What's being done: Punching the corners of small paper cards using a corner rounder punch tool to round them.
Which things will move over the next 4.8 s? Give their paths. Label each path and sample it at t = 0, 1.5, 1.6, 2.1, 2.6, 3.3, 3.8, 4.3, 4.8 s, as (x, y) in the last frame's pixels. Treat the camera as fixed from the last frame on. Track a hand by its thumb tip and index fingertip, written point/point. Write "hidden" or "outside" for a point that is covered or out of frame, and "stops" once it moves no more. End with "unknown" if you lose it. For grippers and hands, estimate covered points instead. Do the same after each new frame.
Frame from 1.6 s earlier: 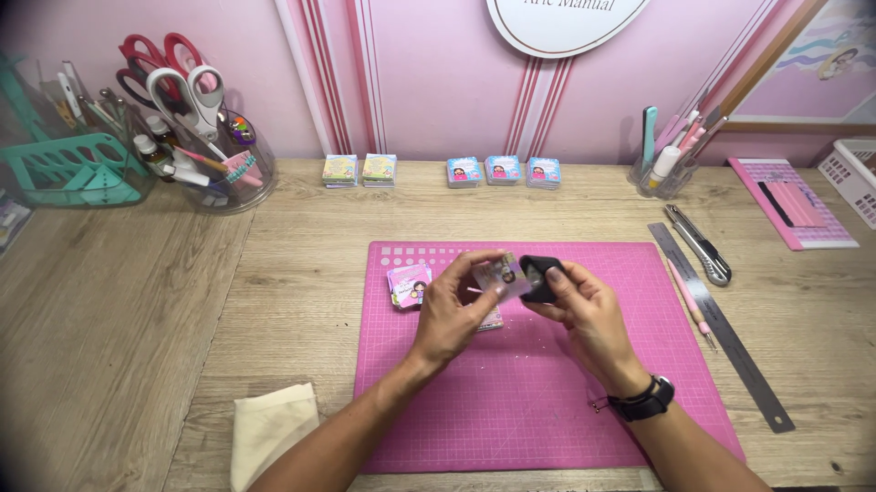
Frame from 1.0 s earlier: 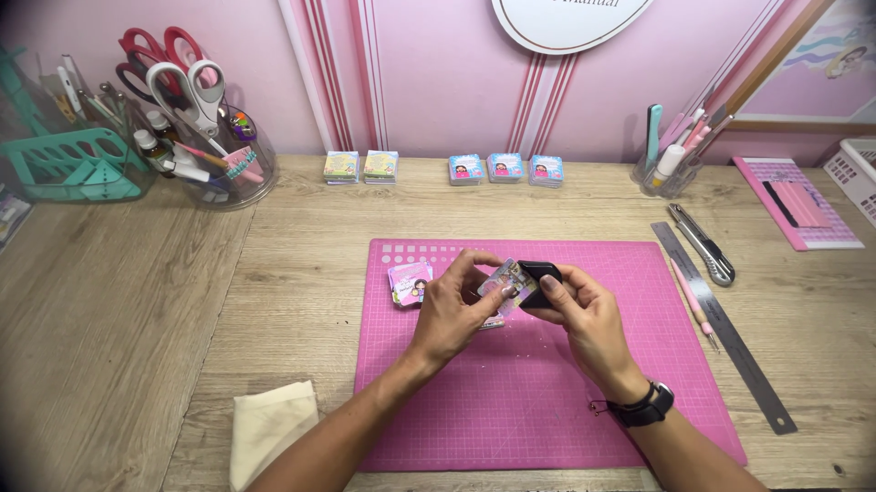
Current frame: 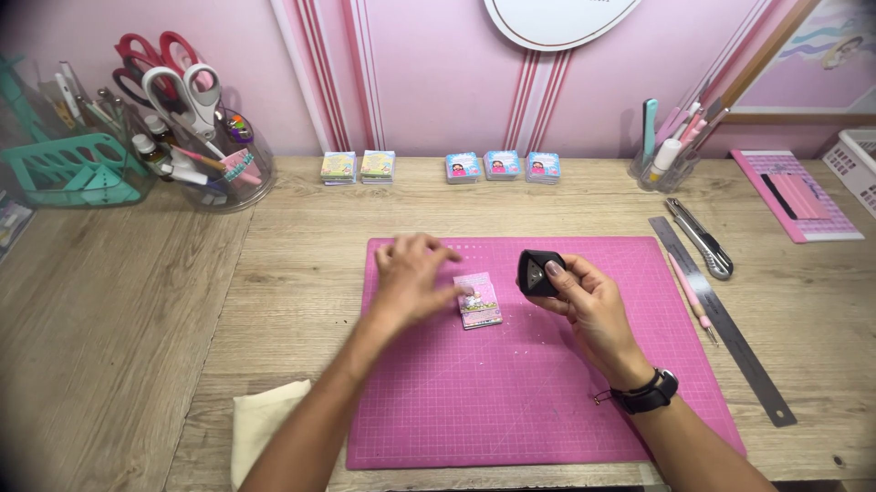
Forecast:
small pink card with white-robed figure: (476, 294) (501, 287) (503, 285) (506, 279) (498, 285) (486, 283) (499, 289) (447, 262) hidden
left hand: (460, 293)/(458, 262) (492, 289)/(489, 244) (493, 288)/(488, 253) (500, 280)/(498, 258) (496, 282)/(492, 252) (488, 275)/(500, 256) (502, 289)/(488, 263) (445, 244)/(466, 234) (460, 296)/(459, 262)
right hand: (552, 266)/(542, 260) (543, 271)/(531, 262) (541, 272)/(530, 261) (544, 268)/(531, 260) (539, 276)/(527, 265) (551, 270)/(539, 263) (534, 278)/(524, 267) (558, 263)/(546, 256) (546, 269)/(536, 260)

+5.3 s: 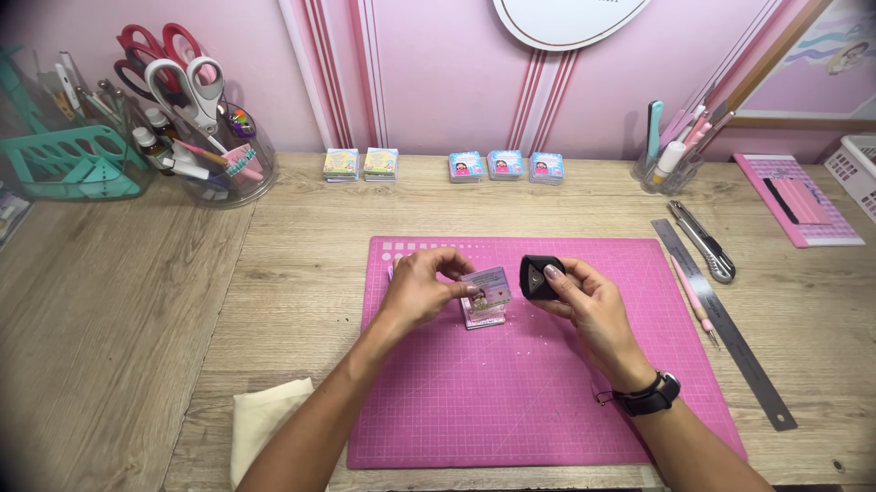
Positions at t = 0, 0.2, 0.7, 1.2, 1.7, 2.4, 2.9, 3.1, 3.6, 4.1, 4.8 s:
black corner rounder punch: (541, 277) (538, 280) (535, 281) (538, 277) (543, 277) (543, 277) (532, 283) (537, 279) (533, 286) (554, 266) (544, 275)
small lilac card with figure and text: (486, 288) (478, 291) (486, 273) (508, 276) (505, 285) (499, 290) (502, 287) (501, 284) (502, 291) (457, 264) (433, 272)
left hand: (473, 291)/(470, 275) (465, 296)/(467, 279) (474, 279)/(474, 259) (503, 288)/(497, 256) (497, 284)/(500, 239) (497, 281)/(511, 258) (503, 282)/(490, 259) (503, 279)/(497, 258) (507, 293)/(494, 258) (456, 248)/(473, 238) (465, 304)/(458, 279)
right hand: (550, 271)/(542, 263) (546, 273)/(538, 264) (545, 276)/(536, 269) (541, 271)/(529, 263) (551, 268)/(537, 259) (557, 268)/(544, 259) (539, 276)/(527, 264) (545, 269)/(531, 259) (538, 279)/(527, 265) (565, 255)/(552, 246) (555, 266)/(544, 259)

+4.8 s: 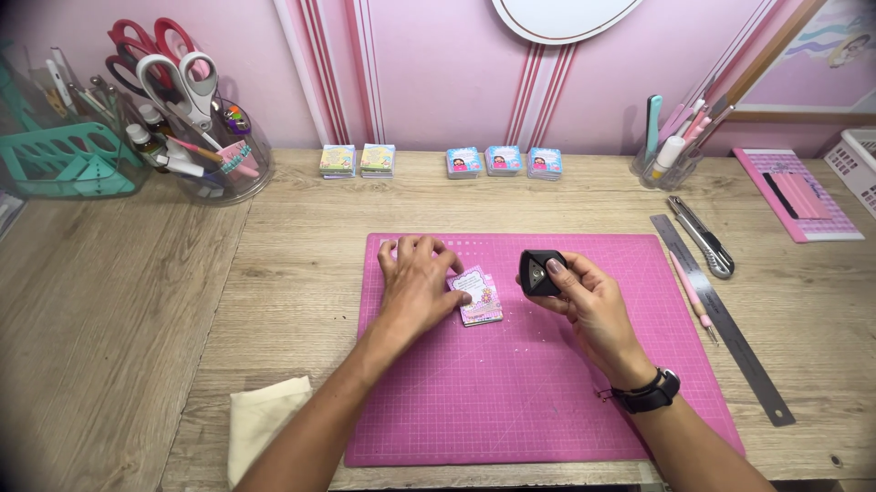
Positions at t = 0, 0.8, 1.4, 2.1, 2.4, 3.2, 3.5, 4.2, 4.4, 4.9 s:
black corner rounder punch: (542, 272) (536, 278) (531, 280) (528, 283) (533, 278) (532, 280) (546, 269) (539, 274) stops
small lilac card with figure and text: (430, 270) (407, 278) (407, 278) (407, 278) (407, 278) (407, 278) hidden hidden hidden hidden
small pink card with white text panel: (474, 290) (505, 279) (499, 288) (496, 288) (499, 283) (501, 288) (435, 257) (423, 267) (420, 270) (411, 277)
small pink card with haloed figure: hidden hidden hidden hidden hidden hidden (479, 287) (478, 287) (487, 275) (506, 276)
left hand: (463, 301)/(456, 276) (499, 285)/(491, 262) (498, 282)/(492, 253) (498, 287)/(488, 252) (505, 282)/(487, 261) (507, 294)/(493, 265) (435, 248)/(452, 241) (471, 296)/(465, 272) (477, 281)/(471, 259) (501, 277)/(488, 253)
right hand: (553, 263)/(542, 256) (539, 269)/(528, 260) (537, 273)/(525, 261) (534, 276)/(522, 262) (540, 268)/(528, 260) (538, 272)/(526, 260) (556, 257)/(540, 250) (550, 265)/(539, 259) (552, 267)/(542, 262) (540, 267)/(527, 261)

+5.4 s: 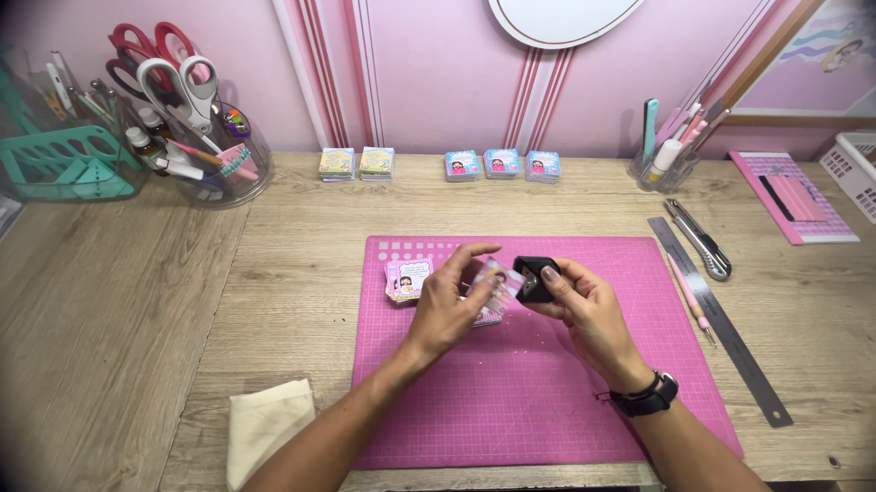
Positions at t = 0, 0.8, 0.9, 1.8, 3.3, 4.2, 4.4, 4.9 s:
small pink card with haloed figure: (497, 287) (494, 293) (493, 289) (495, 291) (420, 277) stops
left hand: (493, 282)/(498, 249) (497, 282)/(507, 259) (501, 284)/(497, 255) (506, 288)/(497, 254) (420, 311)/(433, 272) (407, 301)/(429, 290) (405, 296)/(426, 296) (412, 300)/(434, 271)

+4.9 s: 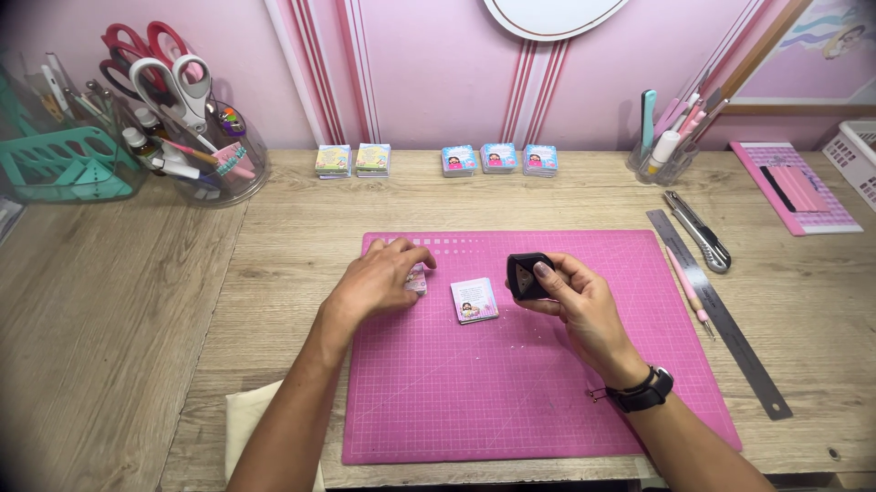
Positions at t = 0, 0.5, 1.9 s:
small pale card with text: (474, 299) (474, 298) (497, 273)
left hand: (408, 297)/(430, 267) (464, 305)/(460, 283) (499, 286)/(488, 257)

